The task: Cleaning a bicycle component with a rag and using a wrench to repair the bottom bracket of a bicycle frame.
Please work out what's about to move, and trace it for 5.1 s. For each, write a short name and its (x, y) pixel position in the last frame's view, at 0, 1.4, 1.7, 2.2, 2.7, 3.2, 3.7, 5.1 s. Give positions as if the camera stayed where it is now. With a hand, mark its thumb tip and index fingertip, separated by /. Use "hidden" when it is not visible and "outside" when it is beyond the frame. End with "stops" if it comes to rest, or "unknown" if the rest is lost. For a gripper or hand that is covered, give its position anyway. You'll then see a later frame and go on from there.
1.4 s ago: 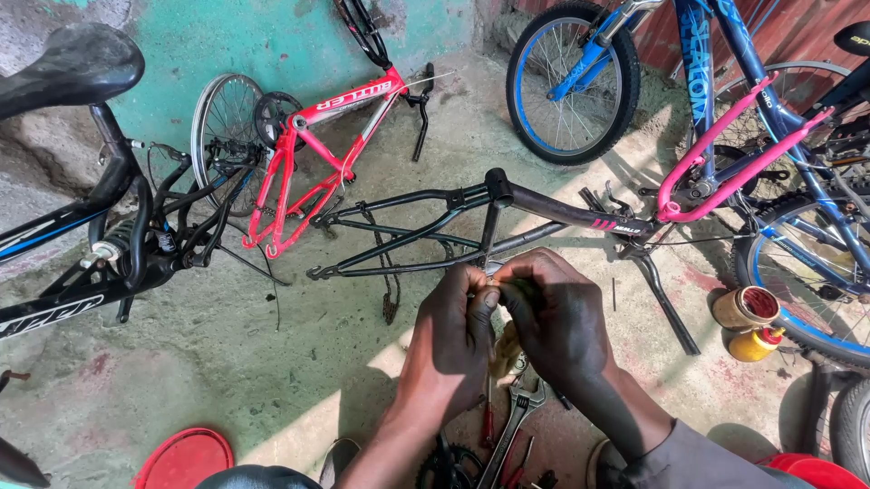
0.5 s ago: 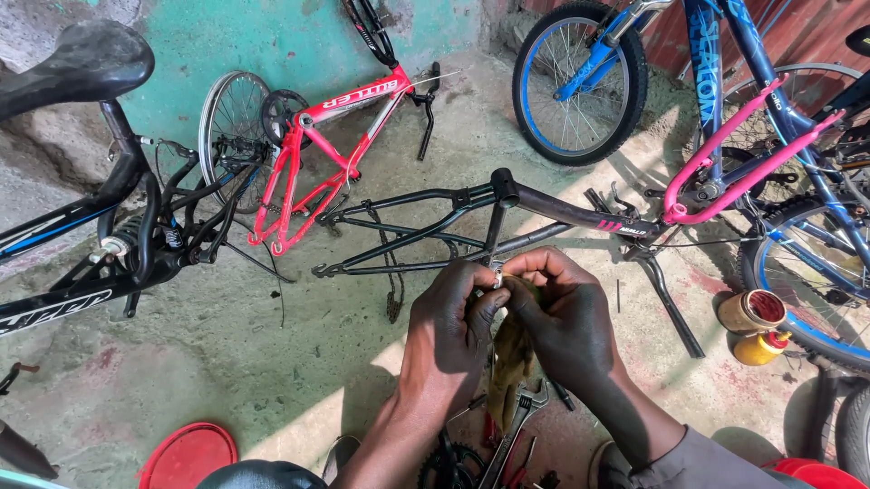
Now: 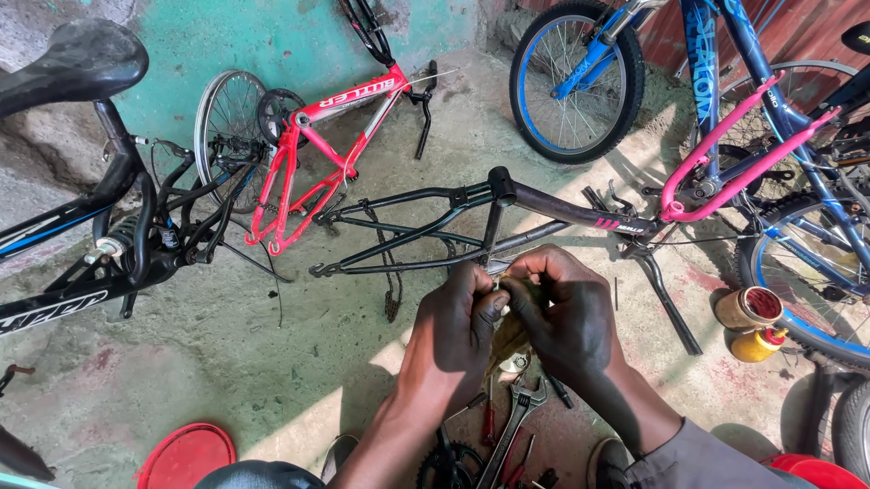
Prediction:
dirty yellow rag: (508, 340) (512, 344) (513, 366) (502, 357) (506, 370) (524, 362) (506, 362) (508, 348)
left hand: (496, 297)/(487, 306) (493, 298)/(487, 288) (494, 284)/(488, 278) (490, 281)/(485, 284) (486, 286)/(491, 301) (465, 274)/(484, 283) (469, 276)/(487, 287) (486, 295)/(485, 303)
right hand: (507, 289)/(508, 282) (505, 292)/(505, 288) (501, 292)/(501, 289) (501, 283)/(502, 282) (499, 286)/(501, 287) (500, 305)/(503, 310) (495, 288)/(502, 287) (502, 294)/(502, 284)

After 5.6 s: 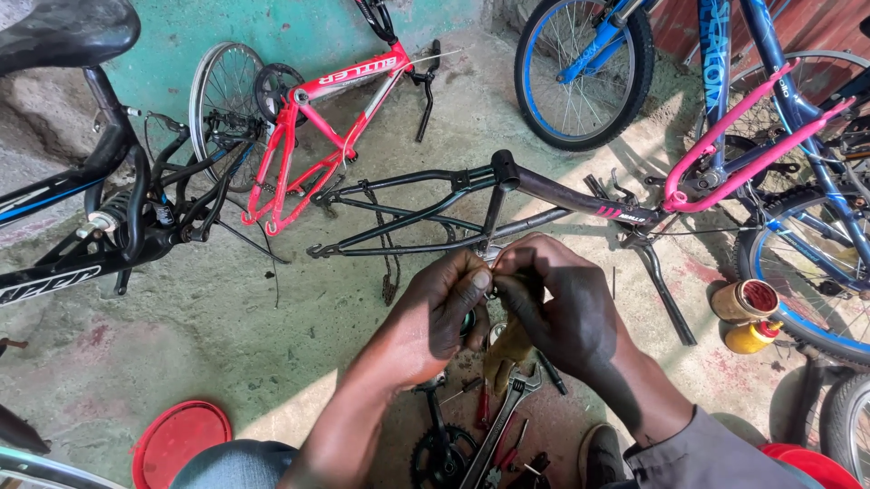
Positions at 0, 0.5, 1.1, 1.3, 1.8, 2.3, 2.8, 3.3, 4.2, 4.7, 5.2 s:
dirty yellow rag: (508, 350) (507, 340) (523, 315) (520, 319) (507, 336) (525, 360) (557, 274) (506, 307) hidden hidden hidden
small silver bearing ring: (488, 269) (491, 269) (516, 277) (509, 274) (491, 267) (475, 257) (463, 238) (451, 220) hidden hidden hidden
black bearing cup: (466, 323) hidden hidden hidden hidden hidden hidden (450, 268) (425, 290) (389, 321) (399, 314)
left hand: (485, 276)/(491, 293) (486, 274)/(495, 291) (502, 275)/(500, 282) (504, 278)/(494, 275) (495, 273)/(488, 279) (485, 274)/(474, 284) (541, 317)/(532, 329) (428, 215)/(450, 227) (408, 256)/(420, 267) (381, 312)/(377, 306) (399, 300)/(410, 299)
right hand: (495, 284)/(498, 275) (497, 270)/(501, 267) (535, 239)/(540, 229) (531, 241)/(537, 233) (499, 270)/(506, 262) (528, 292)/(532, 286) (573, 259)/(566, 242) (516, 282)/(522, 276) (437, 283)/(443, 286) (420, 297)/(420, 300) unknown

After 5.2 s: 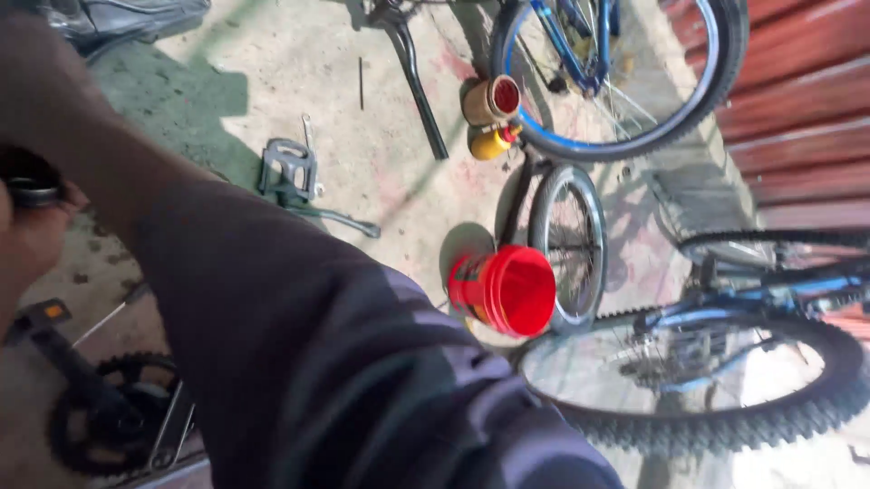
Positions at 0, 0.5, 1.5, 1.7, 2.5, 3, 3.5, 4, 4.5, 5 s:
dirty yellow rag: hidden hidden (471, 241) (496, 236) (312, 248) (313, 251) (334, 252) (345, 255) stops
small silver bearing ring: hidden hidden hidden hidden hidden hidden hidden (193, 271) (234, 263) hidden
black bearing cup: (27, 183) (150, 201) (416, 239) (408, 236) hidden hidden hidden hidden hidden hidden
left hand: (8, 159)/(42, 153) (236, 172)/(239, 164) (435, 183)/(442, 199) (420, 193)/(430, 206) (90, 311)/(124, 298) (197, 284)/(240, 288) (199, 256)/(224, 269) (177, 271)/(204, 267) (221, 267)/(232, 264) (211, 265)/(214, 260)

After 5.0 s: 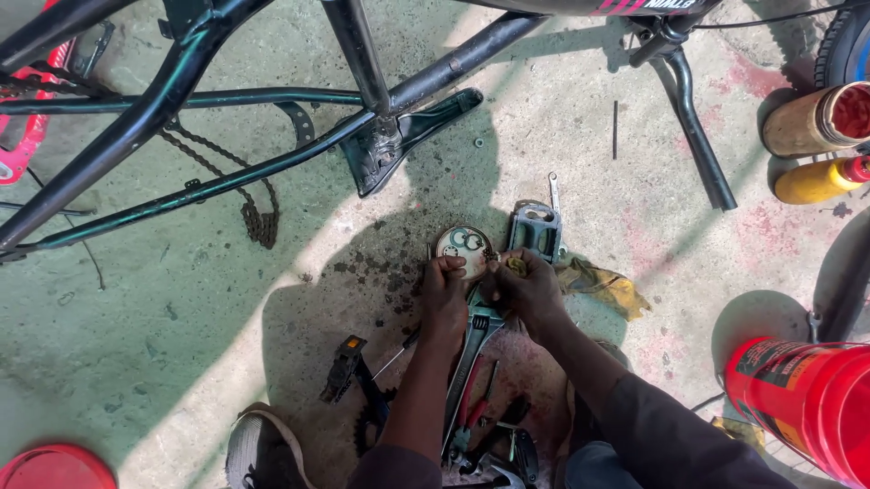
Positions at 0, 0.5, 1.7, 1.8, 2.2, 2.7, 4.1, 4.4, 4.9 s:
small silver bearing ring: hidden hidden (446, 272) (448, 272) (444, 273) (439, 273) hidden (419, 267) (432, 266)
left hand: (458, 267)/(461, 262) (472, 260)/(467, 245) (436, 268)/(438, 255) (437, 265)/(439, 253) (439, 272)/(439, 264) (441, 264)/(445, 260) (421, 257)/(428, 246) (418, 266)/(420, 246) (419, 261)/(427, 248)
right hand: (493, 262)/(498, 267) (500, 259)/(505, 263) (494, 295)/(507, 311) (494, 293)/(505, 307) (496, 282)/(504, 286) (472, 266)/(473, 245) (489, 248)/(494, 252) (480, 261)/(481, 258) (478, 263)/(480, 259)

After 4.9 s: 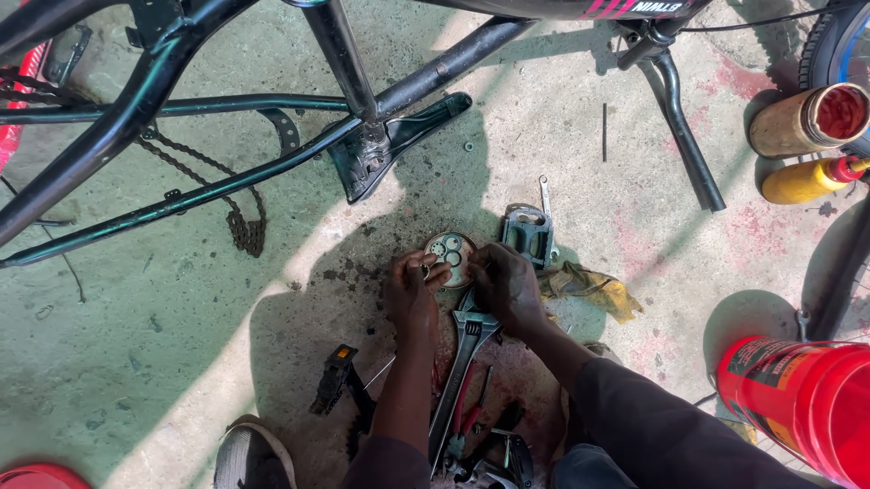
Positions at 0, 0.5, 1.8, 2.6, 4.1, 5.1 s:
dirty yellow rag: (589, 288) (592, 278) (608, 276) (601, 279) (584, 278) (584, 278)
small silver bearing ring: (424, 270) hidden hidden (448, 276) (463, 261) (468, 263)
black crankset with pedal: (360, 403) (360, 403) (408, 407) (350, 386) stops
left hand: (410, 266)/(419, 253) (463, 257)/(454, 252) (424, 318)/(407, 317) (446, 279)/(452, 265) (453, 258)/(458, 251) (458, 259)/(463, 252)
right hand: (469, 267)/(471, 264) (506, 260)/(506, 257) (480, 294)/(480, 288) (527, 224)/(513, 227) (472, 256)/(475, 292) (471, 259)/(477, 297)

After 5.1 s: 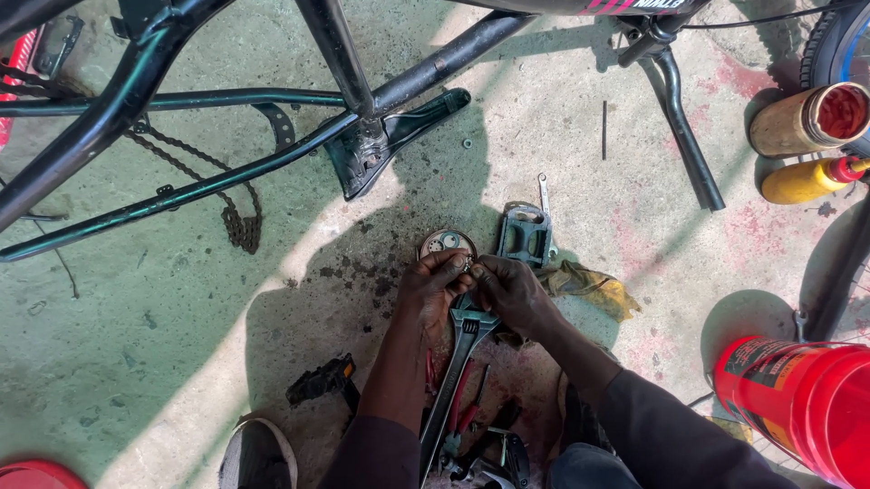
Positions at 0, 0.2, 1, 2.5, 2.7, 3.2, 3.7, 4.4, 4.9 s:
right hand: (470, 263)/(475, 302) (472, 264)/(477, 302) (465, 262)/(468, 282) (466, 257)/(462, 289) stops

